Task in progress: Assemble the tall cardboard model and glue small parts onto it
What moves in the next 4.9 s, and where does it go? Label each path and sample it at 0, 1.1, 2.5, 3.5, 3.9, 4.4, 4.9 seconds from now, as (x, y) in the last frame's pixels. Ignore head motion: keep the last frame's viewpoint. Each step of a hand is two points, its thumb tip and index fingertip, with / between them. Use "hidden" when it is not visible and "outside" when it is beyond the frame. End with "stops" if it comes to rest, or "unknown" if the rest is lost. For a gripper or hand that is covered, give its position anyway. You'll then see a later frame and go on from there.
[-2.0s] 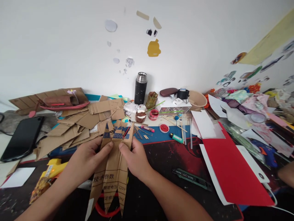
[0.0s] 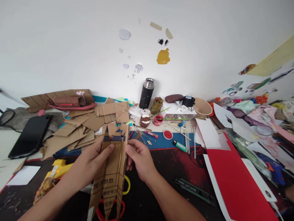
printed cardboard cutout with pointed ends: (113, 163) (113, 167) (114, 164) (113, 150) (107, 153) (112, 152) (119, 145)
left hand: (118, 143)/(118, 145) (116, 147)/(118, 149) (120, 142)/(118, 139) (106, 149)/(123, 145) (110, 140)/(124, 139) (112, 146)/(128, 145) (127, 155)/(122, 145)
right hand: (125, 145)/(122, 147) (121, 148)/(125, 159) (131, 144)/(128, 156) (123, 146)/(130, 161) (111, 159)/(114, 168) (111, 161)/(115, 166) (122, 148)/(121, 152)

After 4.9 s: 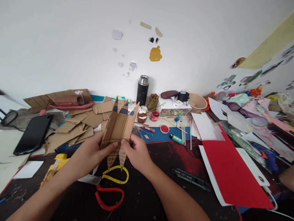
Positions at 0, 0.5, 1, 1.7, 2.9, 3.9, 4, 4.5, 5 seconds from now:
printed cardboard cutout with pointed ends: (116, 138) (115, 139) (117, 139) (117, 140) (120, 142) (119, 145) (119, 144) (116, 143) (116, 144)
left hand: (122, 146)/(119, 138) (119, 148)/(117, 139) (122, 150)/(122, 147) (119, 149)/(120, 146) (120, 152)/(119, 152) (115, 142)/(107, 150) (116, 142)/(109, 149) (114, 138)/(108, 143) unknown
right hand: (119, 141)/(118, 145) (117, 142)/(117, 145) (120, 144)/(119, 143) (122, 141)/(123, 144) (125, 140)/(126, 144) (120, 141)/(118, 140) (120, 142)/(118, 140) (121, 136)/(116, 142) (117, 141)/(119, 141)

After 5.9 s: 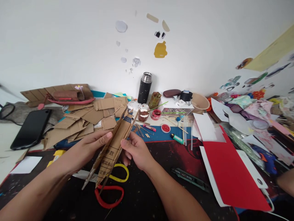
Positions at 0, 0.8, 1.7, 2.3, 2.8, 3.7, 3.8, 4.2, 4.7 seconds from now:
left hand: (116, 132)/(121, 136) (120, 135)/(123, 137) (122, 133)/(123, 136) (123, 134)/(124, 135) (123, 134)/(125, 137) (122, 134)/(125, 137) (123, 135)/(126, 138) (117, 129)/(118, 132) (123, 137)/(126, 139)
right hand: (119, 140)/(120, 140) (118, 139)/(119, 138) (120, 137)/(121, 138) (122, 135)/(122, 139) (121, 135)/(122, 139) (120, 136)/(121, 139) (120, 137)/(121, 139) (131, 129)/(125, 139) (130, 129)/(128, 137)

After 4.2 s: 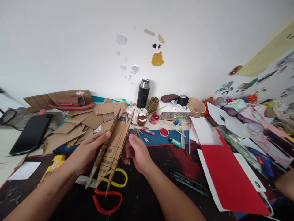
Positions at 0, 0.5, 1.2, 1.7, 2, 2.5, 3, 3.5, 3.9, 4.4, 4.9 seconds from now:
printed cardboard cutout with pointed ends: (113, 147) (119, 151) (120, 155) (120, 155) (120, 154) (119, 155) (120, 154) (120, 155) (120, 154) (121, 153) (120, 151)
left hand: (116, 133)/(117, 136) (122, 140)/(125, 142) (128, 147)/(129, 146) (128, 147)/(129, 147) (127, 143)/(126, 143) (129, 146)/(130, 144) (126, 143)/(129, 144) (126, 145)/(130, 143) (125, 143)/(128, 142) (121, 138)/(125, 139) (123, 140)/(128, 141)

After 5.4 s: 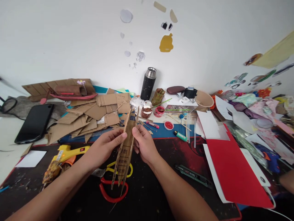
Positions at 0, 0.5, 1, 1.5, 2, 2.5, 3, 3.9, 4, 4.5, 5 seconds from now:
printed cardboard cutout with pointed ends: (126, 145) (125, 143) (130, 139) (132, 124) (122, 120) (115, 118) (111, 117) (117, 139) (116, 139) (116, 144) (114, 145)
left hand: (132, 135)/(134, 135) (129, 132)/(130, 133) (123, 126)/(131, 130) (120, 126)/(123, 124) (109, 122)/(105, 119) (67, 103)/(92, 110) (102, 113)/(98, 114) (119, 126)/(114, 122) (119, 127)/(114, 122) (121, 127)/(114, 124) (119, 130)/(114, 125)
right hand: (132, 126)/(134, 134) (135, 124)/(132, 134) (138, 122)/(137, 129) (144, 118)/(144, 125) (153, 115)/(145, 122) (146, 117)/(145, 123) (141, 121)/(139, 128) (119, 138)/(119, 134) (117, 141)/(117, 135) (115, 146)/(114, 141) (114, 147)/(113, 144)

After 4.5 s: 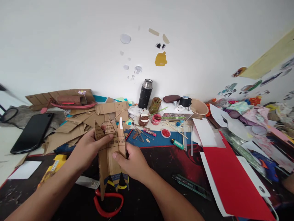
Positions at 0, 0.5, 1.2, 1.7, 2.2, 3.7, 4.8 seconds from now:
printed cardboard cutout with pointed ends: (113, 153) (111, 154) (111, 153) (111, 155) (110, 155) (113, 156) (115, 162)
left hand: (118, 135)/(112, 132) (116, 138)/(112, 133) (115, 137)/(108, 129) (114, 137)/(107, 131) (117, 136)/(112, 132) (118, 136)/(115, 129) (121, 139)/(118, 135)
right hand: (112, 155)/(112, 150) (111, 156)/(110, 152) (112, 155)/(111, 150) (111, 156)/(111, 152) (111, 157)/(111, 152) (111, 154)/(111, 146) (116, 146)/(114, 141)

